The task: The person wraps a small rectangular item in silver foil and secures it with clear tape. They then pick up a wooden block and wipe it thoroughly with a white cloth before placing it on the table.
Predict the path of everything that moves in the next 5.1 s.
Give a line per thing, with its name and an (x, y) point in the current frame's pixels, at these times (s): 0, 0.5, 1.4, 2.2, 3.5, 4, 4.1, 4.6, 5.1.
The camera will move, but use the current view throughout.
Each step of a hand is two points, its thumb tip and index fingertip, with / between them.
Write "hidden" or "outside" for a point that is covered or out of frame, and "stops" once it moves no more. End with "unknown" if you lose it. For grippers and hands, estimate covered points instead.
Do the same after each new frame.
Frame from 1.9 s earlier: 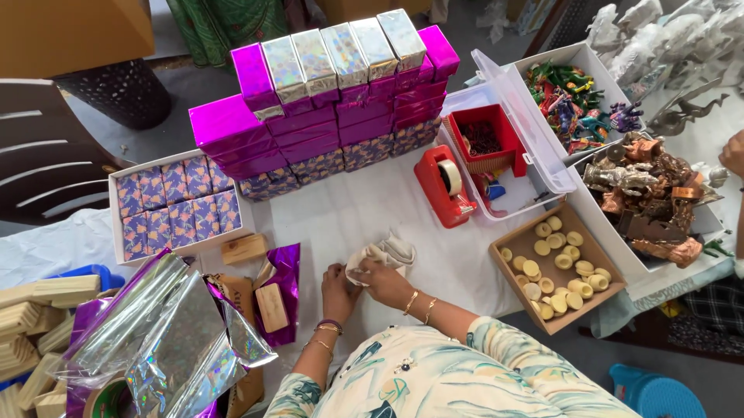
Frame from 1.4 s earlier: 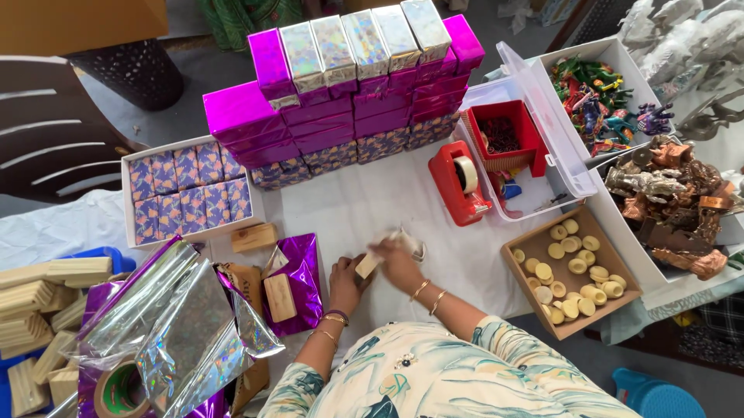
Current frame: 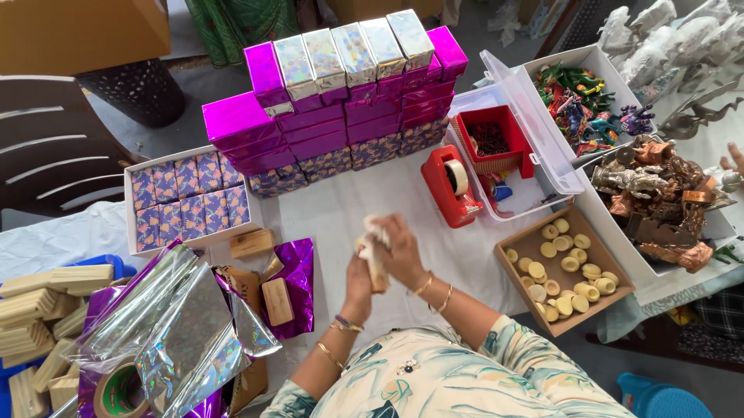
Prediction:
light wooden block: (375, 268) (382, 284) (373, 273) (371, 268) (327, 259) (323, 261) (344, 266) (371, 286) (375, 277)
white cloth: (372, 236) (364, 242) (376, 233) (376, 230) (344, 300) (335, 302) (336, 279) (353, 258) (521, 188)
left hand: (358, 247)/(373, 247) (364, 264)/(364, 246) (362, 266)/(370, 250) (350, 261)/(362, 245) (298, 264)/(338, 254) (295, 265)/(331, 253) (314, 262)/(348, 260) (348, 264)/(360, 248) (347, 255)/(381, 254)
right hand: (369, 246)/(371, 228) (357, 254)/(358, 236) (375, 244)/(381, 228) (374, 243)/(378, 230) (347, 305)/(346, 286) (334, 313)/(335, 297) (338, 295)/(337, 280) (356, 267)/(358, 248) (517, 174)/(555, 157)

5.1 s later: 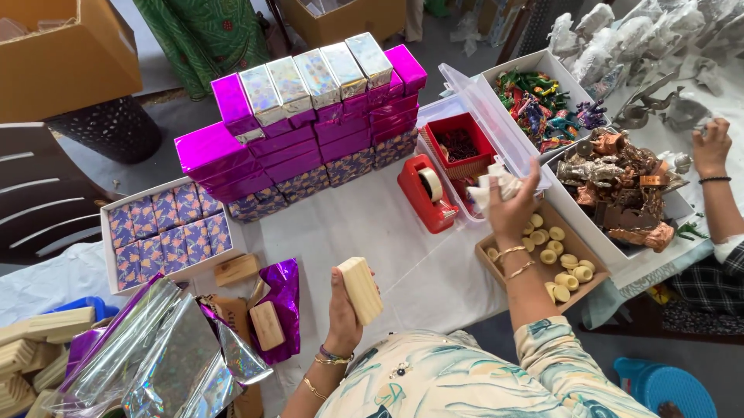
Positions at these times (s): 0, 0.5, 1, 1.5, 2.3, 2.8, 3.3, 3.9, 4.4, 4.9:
light wooden block: (360, 290) (361, 289) (360, 289) (359, 289) (360, 281) (344, 278) (371, 303) (338, 272) (359, 283) (349, 268)
white cloth: (493, 189) (506, 182) (579, 134) (588, 126) (388, 254) (347, 308) (349, 270) (365, 283) (388, 250) (394, 265)
clear plastic hinged box lid: (494, 125) (498, 123) (545, 95) (552, 94) (493, 127) stops
left hand: (330, 271)/(365, 267) (332, 270)/(364, 266) (332, 270)/(362, 266) (331, 270)/(362, 266) (330, 265)/(363, 262) (318, 287)/(348, 278) (335, 284)/(342, 265) (321, 267)/(344, 251) (359, 269)/(351, 269) (360, 277)/(333, 266)
right hand: (488, 175)/(521, 157) (504, 174)/(540, 154) (585, 122)/(612, 106) (590, 119)/(628, 91) (391, 261)/(397, 241) (341, 337)/(340, 322) (339, 282)/(338, 267) (355, 285)/(359, 276) (375, 247)/(382, 240) (400, 274)/(384, 258)

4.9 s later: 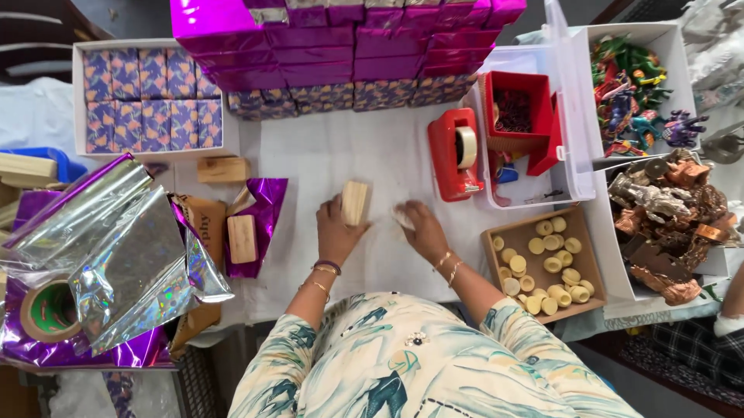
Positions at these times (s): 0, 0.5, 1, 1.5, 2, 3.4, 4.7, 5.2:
light wooden block: (355, 203) (379, 190) (366, 202) (360, 206) (377, 192) (367, 203) (368, 203) (358, 211)
white cloth: (402, 218) (357, 212) (386, 188) (367, 197) (360, 208) (386, 189) (386, 187) (366, 200)
left hand: (363, 217)/(338, 195) (357, 222)/(353, 194) (364, 224)/(354, 198) stops
right hand: (404, 229)/(395, 207) (362, 221)/(351, 206) (383, 198)/(376, 181) (364, 207)/(361, 187) (366, 218)/(357, 200) (380, 199)/(377, 181) (381, 197)/(378, 179) (364, 205)/(361, 189)

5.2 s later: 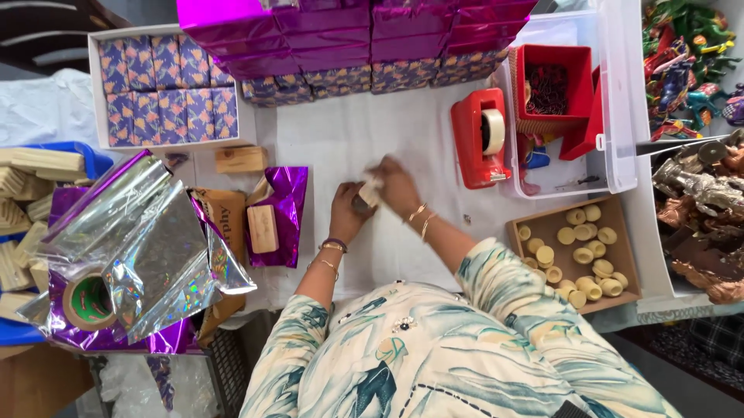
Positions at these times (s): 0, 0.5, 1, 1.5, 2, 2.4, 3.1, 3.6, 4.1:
light wooden block: (367, 194) (388, 177) (384, 186) (392, 192) (374, 186) (375, 186) (392, 171) (375, 184) (372, 186)
white cloth: (373, 182) (372, 200) (426, 196) (422, 199) (393, 184) (396, 176) (366, 191) (396, 171) (387, 178)
left hand: (373, 208)/(364, 185) (374, 211)/(365, 182) (388, 204)/(371, 183) (391, 214)/(375, 192) (375, 199)/(367, 178) stops
right hand: (372, 188)/(368, 172) (377, 211)/(370, 192) (424, 198)/(424, 183) (422, 201)/(419, 185) (395, 188)/(394, 169) (390, 188)/(388, 168) (371, 195)/(365, 177) (392, 184)/(387, 164) (386, 184)/(384, 166)

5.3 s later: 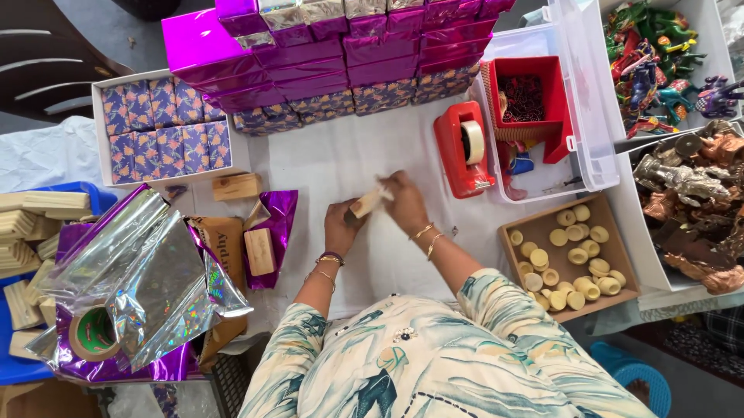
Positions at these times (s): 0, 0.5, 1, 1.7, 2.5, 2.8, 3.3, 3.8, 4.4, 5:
light wooden block: (366, 203) (367, 204) (370, 194) (367, 196) (372, 189) (364, 201) (362, 208) (380, 188) (367, 202) (381, 189)
white cloth: (384, 192) (384, 189) (407, 177) (386, 198) (351, 215) (377, 187) (371, 200) (356, 212) (384, 184) (358, 214)
right hand: (380, 201)/(377, 183) (381, 200)/(377, 181) (407, 177)/(406, 163) (387, 202)/(383, 188) (360, 223)/(347, 209) (377, 193)/(370, 176) (374, 206)/(360, 191) (359, 214)/(352, 202) (384, 189)/(380, 177) (364, 216)/(356, 203)

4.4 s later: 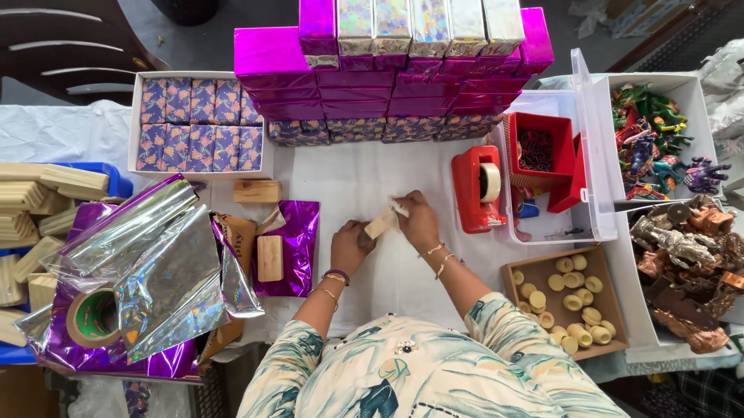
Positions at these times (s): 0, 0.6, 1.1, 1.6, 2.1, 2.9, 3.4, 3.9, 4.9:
light wooden block: (380, 223) (395, 212) (375, 232) (376, 231) (382, 224) (390, 219) (392, 217) (375, 229) (384, 230)
white cloth: (399, 208) (371, 233) (376, 233) (388, 224) (420, 227) (366, 239) (369, 236) (391, 222) (395, 231)
right hand: (399, 213)/(395, 200) (376, 237)/(370, 222) (378, 235)/(375, 220) (392, 231)/(381, 213) (421, 224)/(421, 212) (365, 251)/(360, 235) (377, 245)/(369, 227) (387, 230)/(383, 210) (395, 236)/(393, 220)

